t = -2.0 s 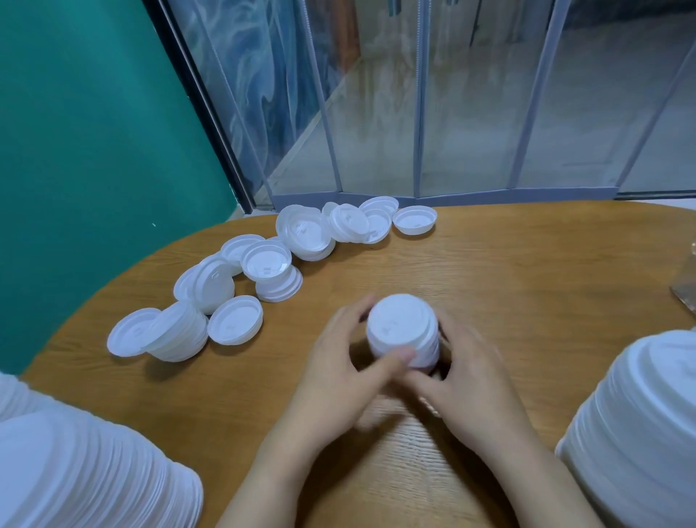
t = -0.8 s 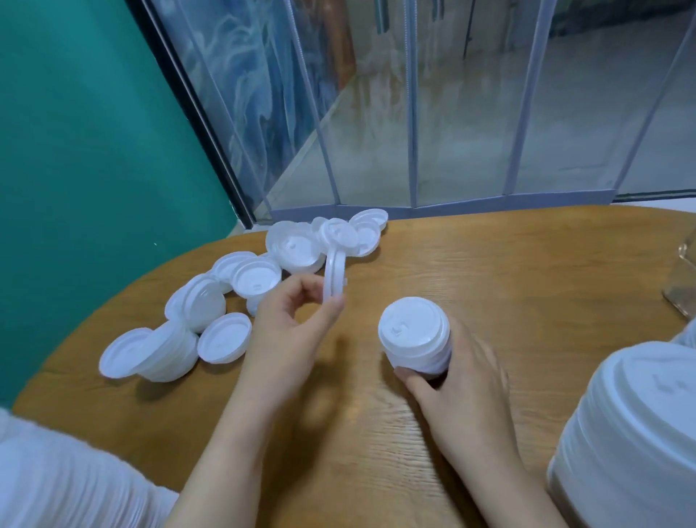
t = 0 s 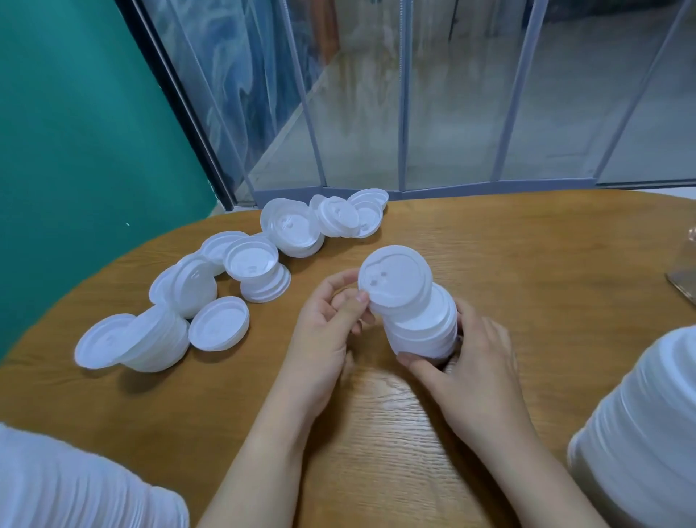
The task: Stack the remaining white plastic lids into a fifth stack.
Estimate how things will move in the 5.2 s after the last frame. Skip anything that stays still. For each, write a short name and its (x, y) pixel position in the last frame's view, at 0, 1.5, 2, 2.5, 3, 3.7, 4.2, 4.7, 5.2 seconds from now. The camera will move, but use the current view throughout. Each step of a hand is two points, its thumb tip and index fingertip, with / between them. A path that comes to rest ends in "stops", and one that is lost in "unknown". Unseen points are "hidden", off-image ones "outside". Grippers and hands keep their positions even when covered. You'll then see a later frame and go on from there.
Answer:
white plastic lid: (395, 280) (419, 306) (418, 302) (412, 304) (412, 304) hidden hidden hidden hidden
white plastic lid: (339, 216) (339, 216) (339, 216) (346, 211) (348, 197) (395, 313) (401, 317) (399, 312) (399, 310)
left hand: (366, 292)/(365, 273) (423, 331)/(406, 284) (403, 300)/(394, 281) (365, 224)/(335, 181) (370, 212)/(340, 189) (417, 352)/(378, 288) (431, 347)/(391, 286) (424, 338)/(385, 282) (380, 303)/(352, 268)
right hand: (400, 358)/(439, 303) (399, 355)/(430, 318) (398, 357)/(436, 304) (398, 360)/(438, 304) (398, 359)/(437, 308) (383, 367)/(417, 313) (389, 366)/(408, 318) (385, 366)/(404, 318) (379, 369)/(411, 325)

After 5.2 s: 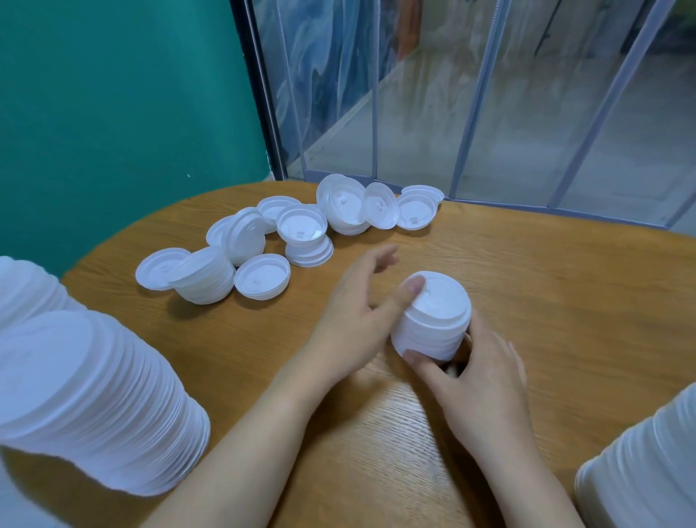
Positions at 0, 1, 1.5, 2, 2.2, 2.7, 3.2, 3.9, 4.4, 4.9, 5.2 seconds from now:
white plastic lid: (262, 275) (319, 282) (350, 295) (330, 290) (330, 289) (358, 259) (432, 290) (437, 300) (437, 300) (437, 300) hidden
white plastic lid: hidden hidden hidden hidden hidden (338, 298) (338, 298) (338, 298) (348, 298) (421, 271) (439, 295)
left hand: (422, 285)/(399, 250) (318, 303)/(320, 301) (344, 292)/(345, 300) (361, 306)/(316, 275) (357, 298)/(314, 271) (383, 288)/(343, 236) (456, 332)/(421, 262) (373, 291)/(345, 249) (369, 312)/(337, 267) (439, 302)/(410, 245) (463, 329)/(433, 260)

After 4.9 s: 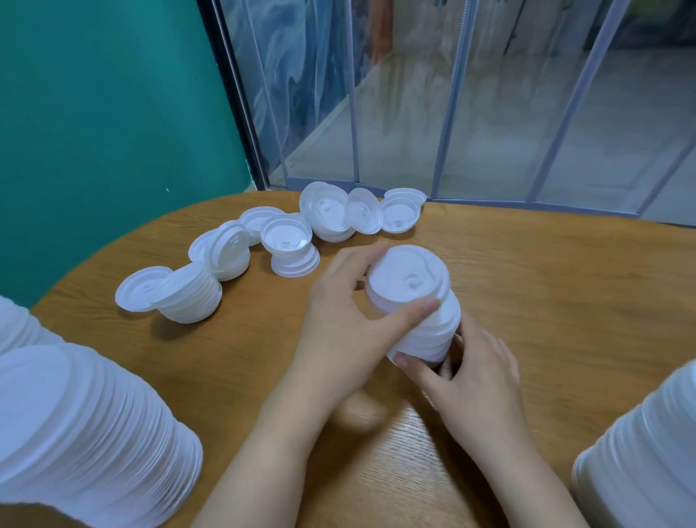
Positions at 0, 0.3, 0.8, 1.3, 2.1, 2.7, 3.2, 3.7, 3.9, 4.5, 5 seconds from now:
white plastic lid: (408, 277) (427, 299) stops
white plastic lid: (286, 234) (286, 234) (286, 234) (286, 234) (296, 243) (295, 292) (314, 290) (311, 278) (313, 273) (313, 303) (357, 271)
left hand: (428, 306)/(396, 250) (454, 331)/(420, 263) (442, 326)/(411, 267) (433, 301)/(396, 259) (297, 275)/(300, 263) (314, 325)/(300, 322) (340, 306)/(307, 316) (325, 291)/(311, 303) (312, 282)/(303, 275) (344, 309)/(306, 286) (376, 295)/(337, 255)
right hand: (393, 349)/(431, 316) (404, 349)/(430, 329) (406, 350)/(426, 321) (394, 351)/(432, 335) (391, 355)/(426, 339) (396, 355)/(434, 352) (393, 359)/(430, 346) (391, 356)/(428, 345) (391, 357)/(431, 349) (396, 354)/(430, 345) (394, 352)/(428, 342)

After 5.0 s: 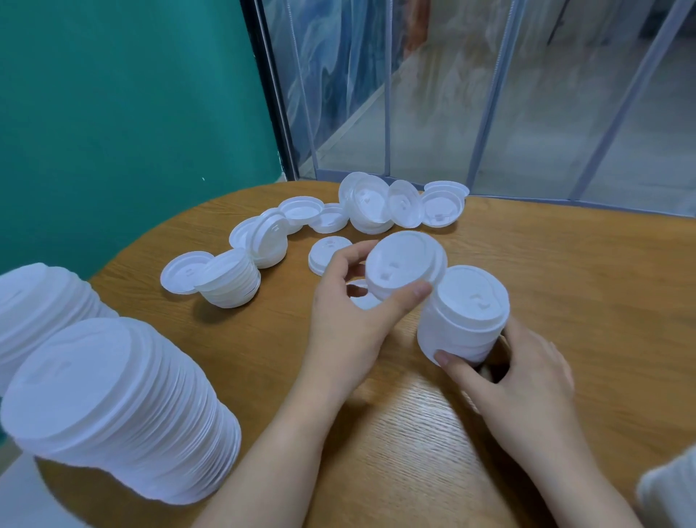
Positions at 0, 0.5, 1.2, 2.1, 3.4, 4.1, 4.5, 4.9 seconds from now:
white plastic lid: (406, 263) (475, 292) (470, 295) (467, 291) (467, 291) hidden hidden hidden
white plastic lid: (364, 295) (364, 295) (364, 295) (349, 275) (395, 261) (464, 287) stops
left hand: (426, 289)/(384, 247) (498, 328)/(458, 262) (491, 333)/(443, 265) (356, 294)/(358, 304) (418, 284)/(376, 247) (493, 313)/(451, 263) (471, 309)/(439, 266) (362, 277)/(332, 247)

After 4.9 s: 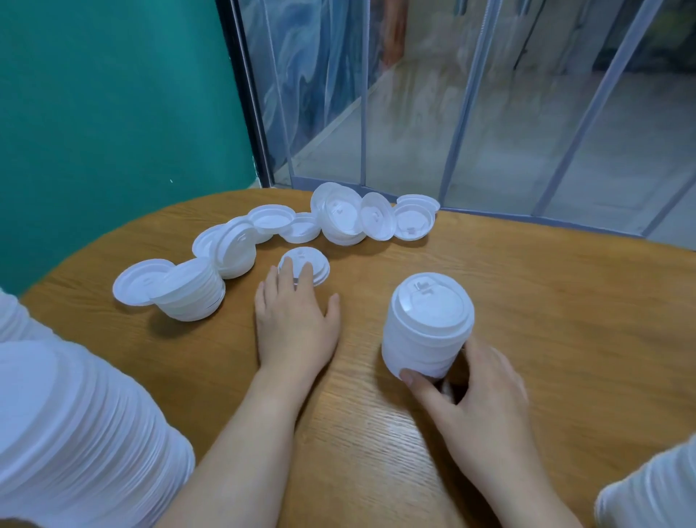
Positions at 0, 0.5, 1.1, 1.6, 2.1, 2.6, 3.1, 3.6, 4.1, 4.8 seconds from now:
white plastic lid: (304, 266) (327, 287) (379, 244) (429, 297) stops
white plastic lid: (376, 216) (376, 216) (376, 216) (376, 216) (376, 216) (376, 216) (379, 217) (343, 260) (314, 316) (322, 299)
left hand: (332, 290)/(302, 258) (348, 301)/(313, 272) (406, 268)/(351, 221) (448, 328)/(412, 265) (444, 334)/(413, 269) (374, 228)/(384, 203) (356, 236)/(368, 228) (344, 284)/(331, 283) (292, 310)/(301, 328) (346, 306)/(312, 286)
right hand: (404, 372)/(441, 367) (402, 374)/(446, 374) (401, 374)/(437, 356) (407, 370)/(435, 350) (407, 370)/(437, 353) (403, 374)/(436, 332) (401, 373)/(437, 334) (396, 368)/(433, 343) (394, 370)/(435, 352) (397, 371)/(434, 345)

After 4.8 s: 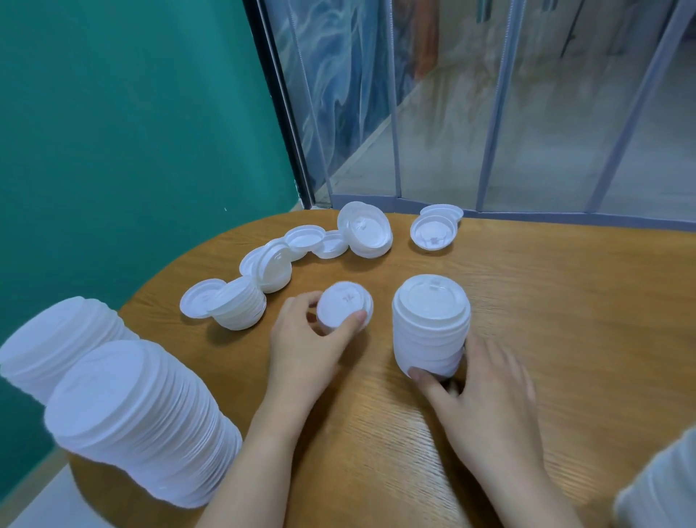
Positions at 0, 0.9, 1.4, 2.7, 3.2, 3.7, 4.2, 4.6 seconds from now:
white plastic lid: (345, 307) (434, 299) stops
white plastic lids, nested: (368, 230) (368, 230) (368, 230) (343, 289) (314, 325) (312, 325) (313, 329) (307, 325)
white plastic lid: hidden hidden hidden (341, 257) (329, 271) stops
left hand: (364, 313)/(336, 296) (446, 317)/(420, 274) (449, 322)/(419, 280) (354, 309)/(342, 311) (348, 340)/(304, 347) (354, 338)/(309, 305) (354, 344)/(304, 308) (354, 343)/(286, 292)
right hand: (413, 370)/(451, 347) (413, 369)/(450, 341) (406, 364)/(444, 336) (406, 364)/(445, 328) (400, 369)/(436, 339) (398, 372)/(432, 338) stops

